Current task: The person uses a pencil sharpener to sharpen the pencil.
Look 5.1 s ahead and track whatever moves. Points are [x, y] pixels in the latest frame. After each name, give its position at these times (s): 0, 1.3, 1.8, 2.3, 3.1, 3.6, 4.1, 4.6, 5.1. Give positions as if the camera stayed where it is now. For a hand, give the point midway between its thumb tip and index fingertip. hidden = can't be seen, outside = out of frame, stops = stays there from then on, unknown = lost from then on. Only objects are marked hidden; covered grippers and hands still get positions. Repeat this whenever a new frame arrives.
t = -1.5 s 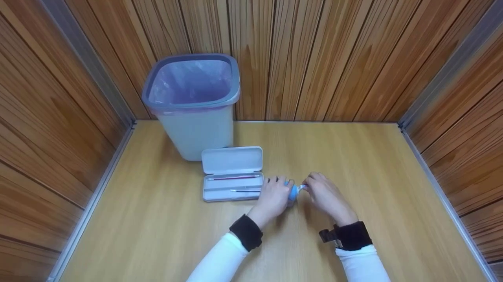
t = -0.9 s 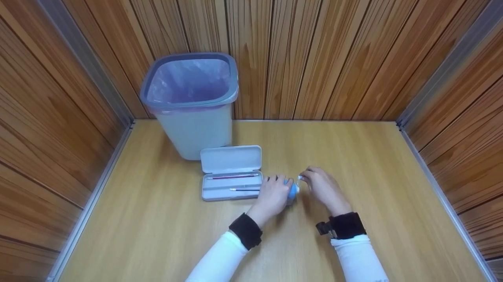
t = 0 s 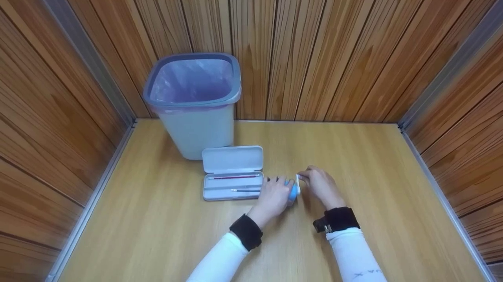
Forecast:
right hand: [302, 177] [303, 199] [301, 204] [303, 207] [307, 191] [306, 182] [304, 177] [303, 177] [302, 184]

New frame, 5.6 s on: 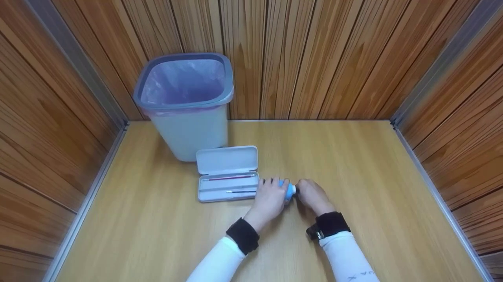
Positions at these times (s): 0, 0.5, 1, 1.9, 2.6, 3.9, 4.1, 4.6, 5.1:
right hand: [302, 193] [299, 197] [299, 204] [303, 192] [301, 180] [302, 192] [302, 193] [299, 199] [300, 206]

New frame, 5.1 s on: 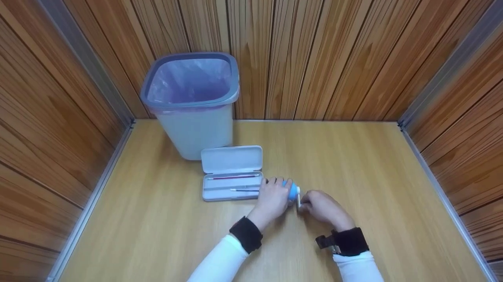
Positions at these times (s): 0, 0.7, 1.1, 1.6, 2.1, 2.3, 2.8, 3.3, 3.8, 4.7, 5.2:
left hand: [295, 191] [295, 190] [295, 188] [296, 191] [295, 191] [296, 191] [294, 191] [295, 188] [273, 190] [269, 191] [269, 192]
right hand: [304, 207] [308, 192] [306, 183] [302, 177] [303, 186] [305, 190] [302, 199] [302, 198] [294, 176] [274, 190] [274, 190]

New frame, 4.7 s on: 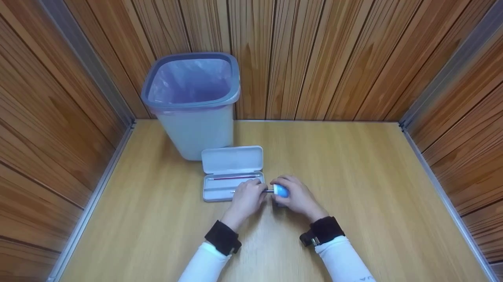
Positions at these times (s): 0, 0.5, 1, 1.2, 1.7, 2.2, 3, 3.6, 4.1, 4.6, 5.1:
black pencil: [255, 191] [256, 192] [255, 191] [255, 191] [253, 191] [253, 192] [252, 192] [252, 193] [251, 194] [232, 188] [214, 183]

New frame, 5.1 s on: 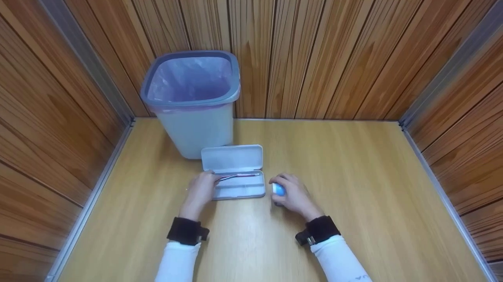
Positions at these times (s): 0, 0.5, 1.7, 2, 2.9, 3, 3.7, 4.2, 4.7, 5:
black pencil: [214, 182] [233, 181] hidden hidden hidden hidden hidden hidden hidden hidden
red pencil: [235, 176] [235, 176] [234, 185] [241, 189] [250, 190] [251, 191] [253, 189] stops
left hand: [224, 182] [238, 180] [230, 185] [236, 190] [251, 192] [251, 192] [252, 190] [254, 189] stops

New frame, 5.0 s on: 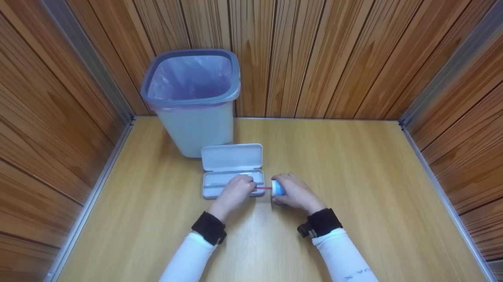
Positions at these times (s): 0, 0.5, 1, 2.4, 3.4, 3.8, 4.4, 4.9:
left hand: [255, 188] [258, 189] [259, 189] [283, 188] [292, 190] stops
right hand: [275, 189] [275, 189] [276, 189] [308, 199] [306, 195] [307, 190] [307, 182] [304, 175]

